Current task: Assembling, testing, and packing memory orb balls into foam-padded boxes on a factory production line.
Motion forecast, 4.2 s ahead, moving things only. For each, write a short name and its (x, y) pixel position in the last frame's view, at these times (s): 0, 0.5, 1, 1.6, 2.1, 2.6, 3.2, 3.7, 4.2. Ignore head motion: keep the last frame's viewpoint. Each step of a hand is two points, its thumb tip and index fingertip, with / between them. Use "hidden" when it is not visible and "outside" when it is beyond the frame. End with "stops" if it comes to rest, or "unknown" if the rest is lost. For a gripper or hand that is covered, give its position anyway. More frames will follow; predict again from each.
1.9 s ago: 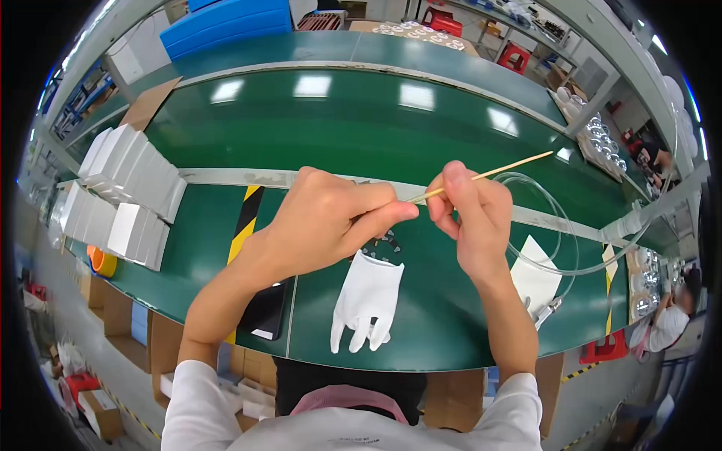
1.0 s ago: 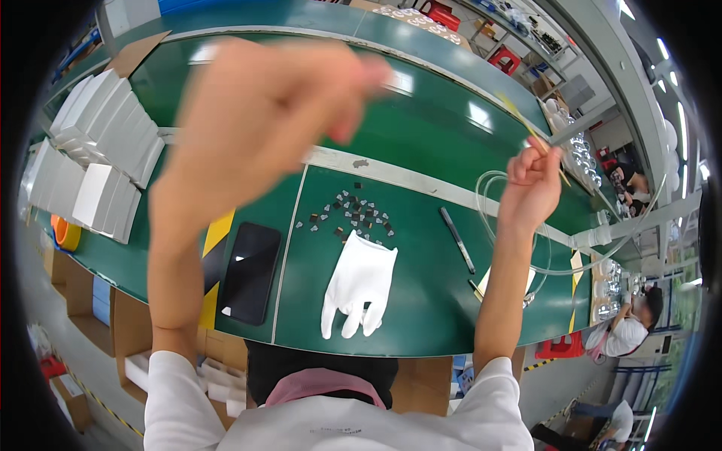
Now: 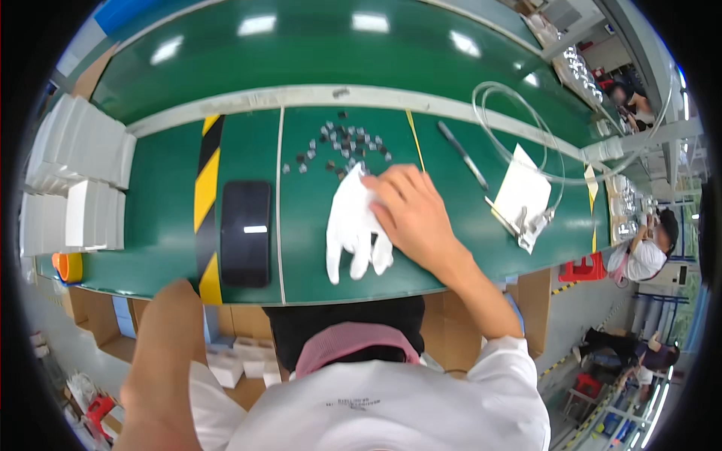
white fabric glove: (357, 220) (430, 302) (466, 342) (437, 333) (411, 298) (448, 273) (406, 250) (405, 323) (408, 336)
right hand: (387, 207)/(381, 182) (451, 296)/(471, 209) (404, 428)/(463, 359) (409, 352)/(433, 345) (381, 341)/(397, 348) (414, 332)/(418, 326) (395, 332)/(399, 320) (423, 289)/(403, 292) (424, 288)/(410, 287)

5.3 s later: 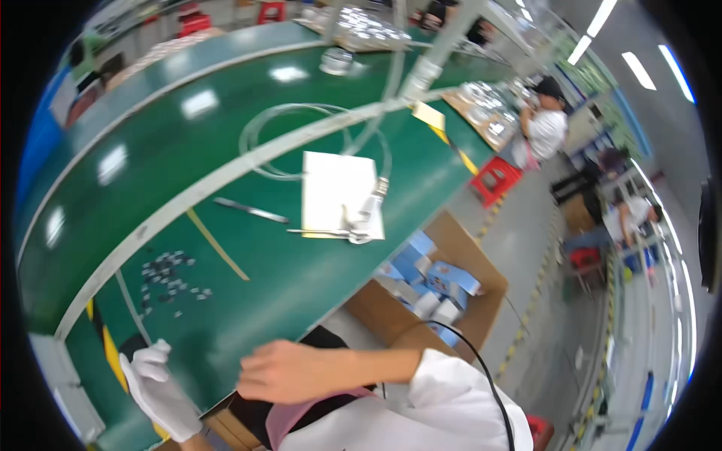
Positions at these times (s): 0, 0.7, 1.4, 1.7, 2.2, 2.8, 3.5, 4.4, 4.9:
white fabric glove: (158, 389) (96, 317) (102, 312) (90, 314) (108, 345) (111, 337) (150, 318) (147, 336) (155, 340)
clear orb with white base: (336, 61) (323, 61) (316, 61) (161, 112) (77, 300) (82, 290) (148, 310) (145, 313) (155, 313)
white plastic ring: hidden hidden (289, 79) (289, 79) (248, 84) (238, 93) (210, 336) stops
left hand: (128, 359)/(160, 375) (87, 280)/(102, 303) (102, 292)/(117, 308) (85, 293)/(93, 283) (86, 306)/(113, 280) (85, 290)/(106, 273) (152, 281)/(163, 248) (151, 305)/(159, 266) (156, 295)/(163, 265)
right hand: (267, 399)/(264, 392) (276, 85)/(269, 63) (298, 65)/(330, 41) (188, 123)/(178, 88) (213, 105)/(215, 94) (232, 100)/(244, 93) (199, 313)/(178, 260) (202, 345)/(162, 278) (204, 343)/(169, 275)

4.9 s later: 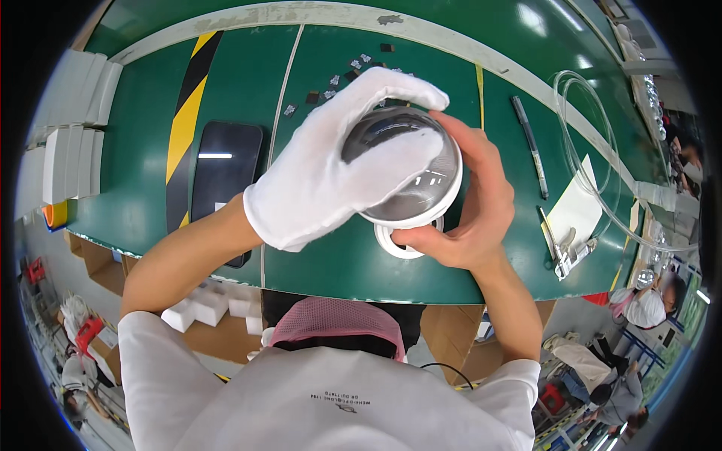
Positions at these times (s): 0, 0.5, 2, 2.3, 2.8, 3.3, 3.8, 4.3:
thin wooden stick with yellow tip: (482, 101) (482, 101) (539, 168) (527, 176) (515, 178) (526, 245) (493, 322) (510, 322)
white fabric glove: (316, 175) (325, 180) (355, 221) (358, 221) (357, 221) (367, 224) stops
clear orb with white base: (403, 167) (419, 164) (415, 246) (417, 246) (413, 247) (429, 243) (443, 241) (447, 244)
left hand: (415, 136)/(432, 97) (423, 245)/(450, 104) (403, 264)/(458, 228) (408, 260)/(454, 225) (412, 260)/(457, 228) (414, 261)/(469, 229) (433, 254)/(445, 224) (425, 251)/(453, 225)
right hand: (381, 233)/(433, 118) (469, 177)/(455, 112) (585, 142)/(556, 102) (582, 164)/(564, 126) (584, 190)/(572, 152) (579, 235)/(575, 190) (534, 353)/(547, 333) (532, 382)/(560, 359)

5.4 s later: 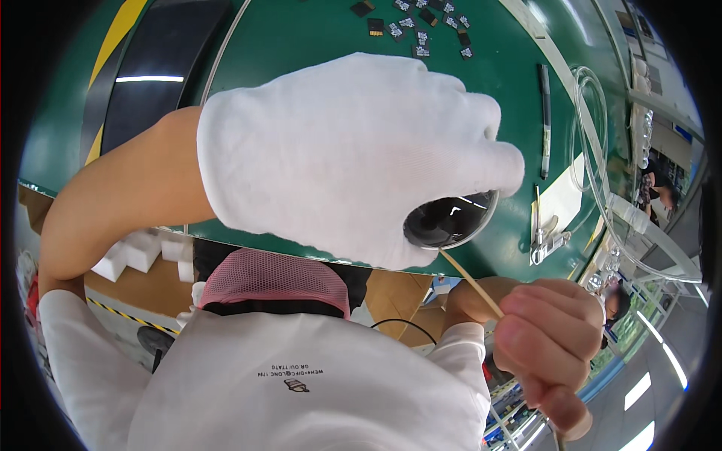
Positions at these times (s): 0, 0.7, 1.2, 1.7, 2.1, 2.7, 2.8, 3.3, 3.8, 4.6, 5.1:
thin wooden stick with yellow tip: (513, 333) (538, 316) (600, 220) (553, 257) (512, 346) (475, 342) (475, 339) (476, 334) (457, 364) (531, 247) (504, 200)
white fabric glove: (344, 158) (346, 159) (345, 164) (339, 152) (326, 166) (344, 188) (341, 186) (342, 185) (343, 175) (310, 157) (322, 212)
clear orb with white base: (449, 209) (443, 205) (433, 191) (425, 198) (424, 201) (419, 209) (416, 210) (416, 208) (406, 201) (409, 188) (393, 265)
left hand: (406, 206)/(471, 184) (404, 219)/(465, 187) (430, 218)/(476, 197) (382, 204)/(478, 196) (382, 201)/(462, 167) (399, 216)/(478, 182) (401, 216)/(481, 182) (400, 223)/(482, 183) (396, 220)/(470, 182) (364, 219)/(481, 159) (370, 279)/(484, 256)
right hand: (530, 420)/(549, 395) (586, 384)/(604, 361) (649, 263)/(668, 238) (514, 221)/(523, 213) (473, 283)/(479, 277) (429, 289)/(454, 281) (429, 275)/(456, 275) (439, 257)/(463, 254) (420, 276)/(445, 274) (476, 216)/(472, 205) (451, 199)/(495, 179)

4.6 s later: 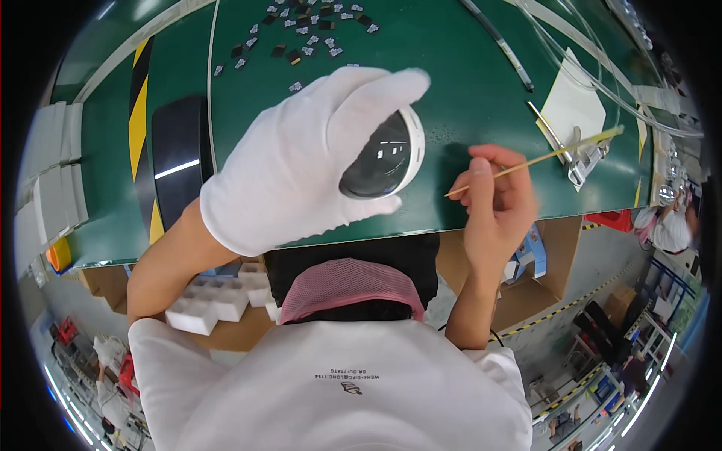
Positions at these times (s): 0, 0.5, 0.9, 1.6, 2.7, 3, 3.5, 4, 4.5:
thin wooden stick with yellow tip: (536, 160) (492, 130) (470, 129) stops
white fabric glove: (293, 163) (296, 191) (273, 180) (403, 289) (360, 216) (355, 218) (354, 219) stops
clear orb with white base: (381, 154) (372, 215) (347, 232) (393, 317) (386, 206) (383, 209) (382, 210) (383, 218) (382, 218)
metal air blow gun with hose: (578, 163) (578, 163) (578, 163) (566, 181) (427, 265) (423, 265) (420, 266) (428, 257) (425, 268)
left hand: (368, 197)/(418, 101) (382, 243)/(418, 169) (355, 279)/(392, 181) (393, 338)/(407, 275) (391, 222)/(396, 195) (385, 219)/(392, 200) (384, 223)/(391, 206) (382, 234)/(396, 210) (383, 231)/(391, 216)
right hand: (476, 158)/(472, 150) (451, 153)/(485, 117) (524, 167)/(539, 131) (570, 177)/(575, 148) (436, 276)/(436, 262) (429, 279)/(429, 266) (426, 281)/(424, 265) (429, 267)/(426, 258) (427, 276)/(425, 271)

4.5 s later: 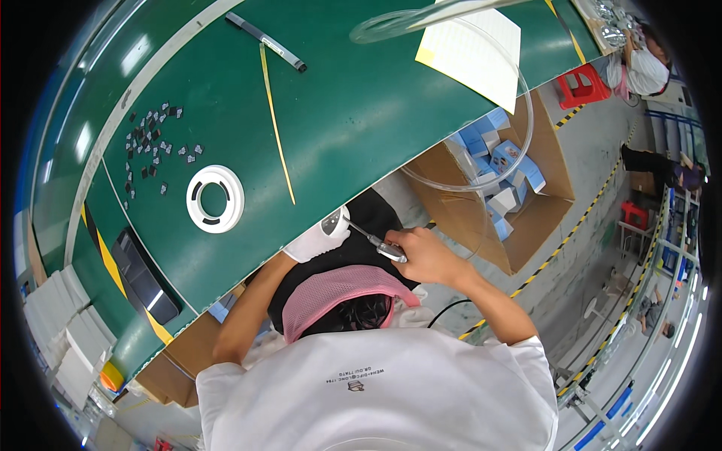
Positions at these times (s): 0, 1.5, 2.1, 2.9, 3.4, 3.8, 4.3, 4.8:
white fabric glove: (312, 241) (270, 313) (292, 286) (218, 335) (192, 236) (191, 235) stops
clear orb with white base: (334, 222) (281, 302) (314, 282) (235, 310) (229, 214) (224, 206) (225, 202) (223, 198)
metal air blow gun with hose: (387, 248) hidden hidden (409, 74) (429, 65) stops
black microSD card: hidden hidden hidden hidden (200, 157) (219, 173) (254, 199) (230, 203)
left hand: (342, 233)/(340, 217) (291, 293)/(291, 281) (317, 266)/(329, 274) (273, 337)/(239, 300) (248, 227)/(243, 201) (252, 236)/(229, 187) (243, 238)/(225, 177) (241, 239)/(220, 165)

